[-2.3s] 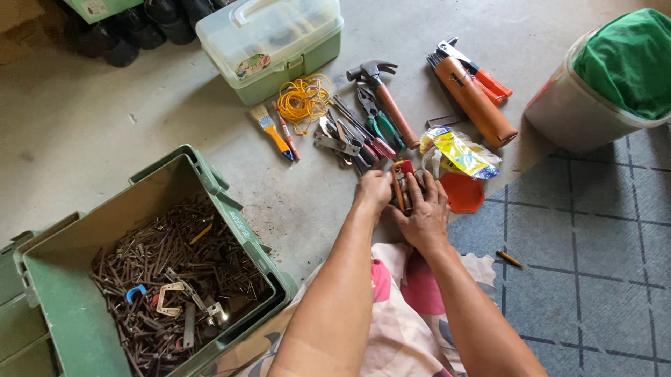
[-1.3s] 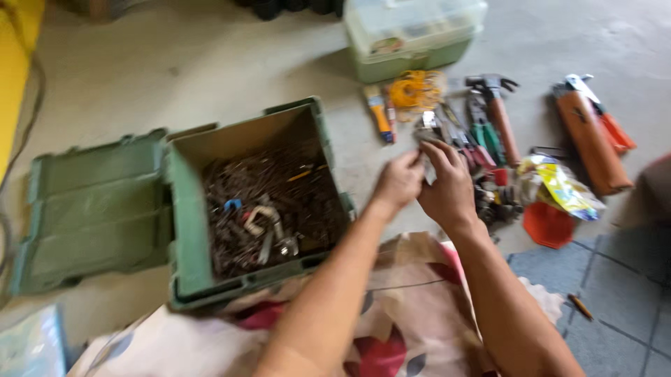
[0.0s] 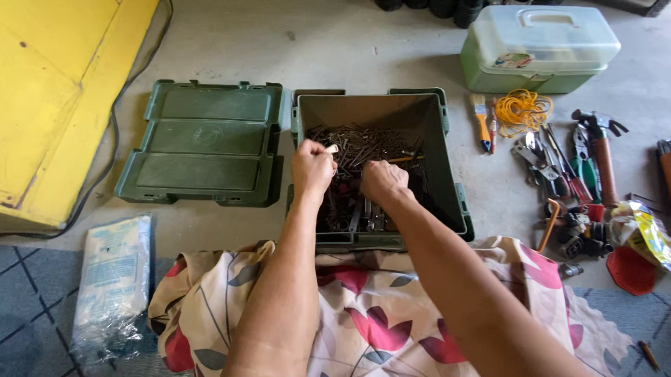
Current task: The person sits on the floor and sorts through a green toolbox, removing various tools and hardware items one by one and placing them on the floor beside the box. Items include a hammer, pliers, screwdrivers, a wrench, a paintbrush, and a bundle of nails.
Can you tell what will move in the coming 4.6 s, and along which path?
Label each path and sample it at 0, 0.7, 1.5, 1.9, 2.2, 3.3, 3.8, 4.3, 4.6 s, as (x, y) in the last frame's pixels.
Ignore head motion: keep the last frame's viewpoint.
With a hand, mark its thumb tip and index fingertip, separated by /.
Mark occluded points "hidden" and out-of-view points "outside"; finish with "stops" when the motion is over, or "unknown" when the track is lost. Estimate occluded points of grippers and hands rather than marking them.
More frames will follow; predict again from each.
white plastic bracket: (331, 151) (319, 152) (314, 145) (301, 139) (301, 148) (330, 148) (338, 156) hidden hidden
metal rod with red cap: hidden hidden (306, 156) (293, 147) (298, 152) (334, 177) (340, 182) (342, 187) (338, 188)
left hand: (325, 158)/(326, 151) (312, 128)/(320, 135) (288, 120)/(305, 125) (277, 118)/(295, 123) (282, 122)/(294, 131) (320, 135)/(333, 144) (336, 146)/(342, 154) (340, 153)/(344, 160) (336, 154)/(339, 160)
right hand: (365, 181)/(372, 179) (346, 181)/(349, 172) (338, 179)/(330, 170) (355, 170)/(351, 155) (340, 190)/(339, 188) (359, 154)/(356, 145) (371, 184)/(379, 181) (369, 209)/(372, 190) (390, 195)/(381, 191)

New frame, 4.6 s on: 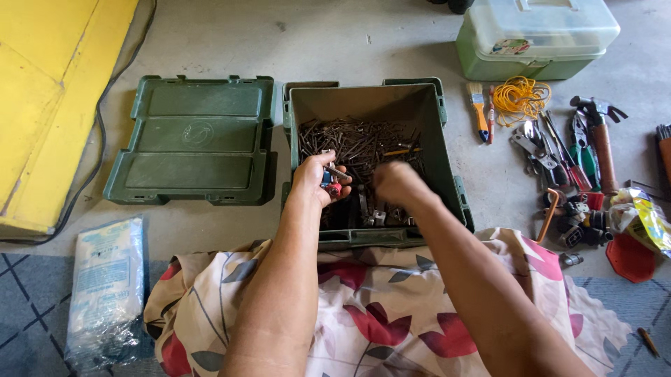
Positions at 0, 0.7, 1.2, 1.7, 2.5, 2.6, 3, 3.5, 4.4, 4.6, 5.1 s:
rusty metal hinge: hidden hidden hidden hidden (365, 158) (343, 169) (332, 176) (338, 173) (327, 175) (333, 178) (354, 176)
flat silver metal latch piece: (354, 214) (354, 214) (354, 214) (354, 214) (354, 214) (354, 214) (354, 214) (354, 214) (392, 165) (390, 159) (369, 146)
shiny metal fitting: hidden hidden hidden hidden hidden hidden hidden (373, 147) (327, 150) (324, 149) (343, 148)
left hand: (331, 150)/(335, 156) (329, 151)/(333, 158) (325, 151)/(330, 159) (319, 139)/(340, 154) (327, 135)/(347, 152) (324, 127)/(347, 144) (326, 136)/(336, 148) (326, 132)/(344, 148) (332, 145)/(333, 152) (334, 150)/(330, 153) (353, 150)/(354, 150)
right hand: (387, 192)/(378, 187) (354, 205)/(377, 200) (370, 196)/(375, 194) (363, 156)/(361, 164) (374, 162)/(368, 164) (379, 148)/(378, 148) (409, 154)/(400, 146) (376, 139)/(373, 143) (402, 160)/(397, 161) (401, 156)/(398, 156) (381, 153)/(379, 153)

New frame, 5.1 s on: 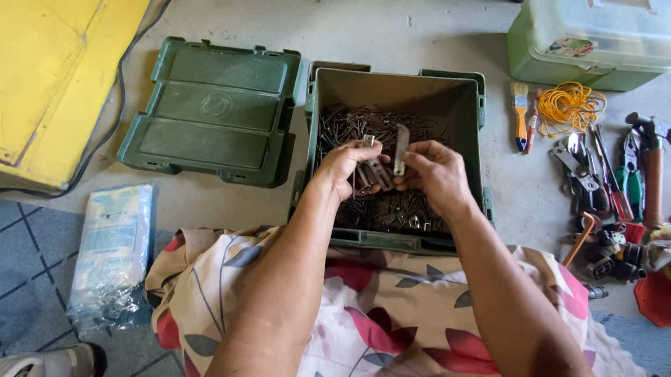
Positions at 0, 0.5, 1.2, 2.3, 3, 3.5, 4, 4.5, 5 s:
rusty metal hinge: (375, 173) (378, 173) (374, 161) (363, 166) (361, 173) stops
flat silver metal latch piece: (401, 150) (387, 167) hidden hidden hidden hidden hidden hidden hidden
thin bent metal wire: hidden hidden hidden hidden hidden hidden hidden (421, 146) (432, 135)
left hand: (378, 144)/(379, 144) (393, 142)/(388, 147) (377, 134)/(377, 139) (360, 143)/(356, 148) (365, 129)/(373, 140) (360, 150)/(356, 154) (361, 145)/(358, 154) stops
right hand: (408, 152)/(405, 152) (392, 166)/(391, 160) (392, 162)/(385, 153) (421, 183)/(412, 177) (436, 122)/(430, 118) (423, 156)/(419, 151) (429, 172)/(435, 160) (427, 167)/(430, 147) (433, 162)/(426, 151)

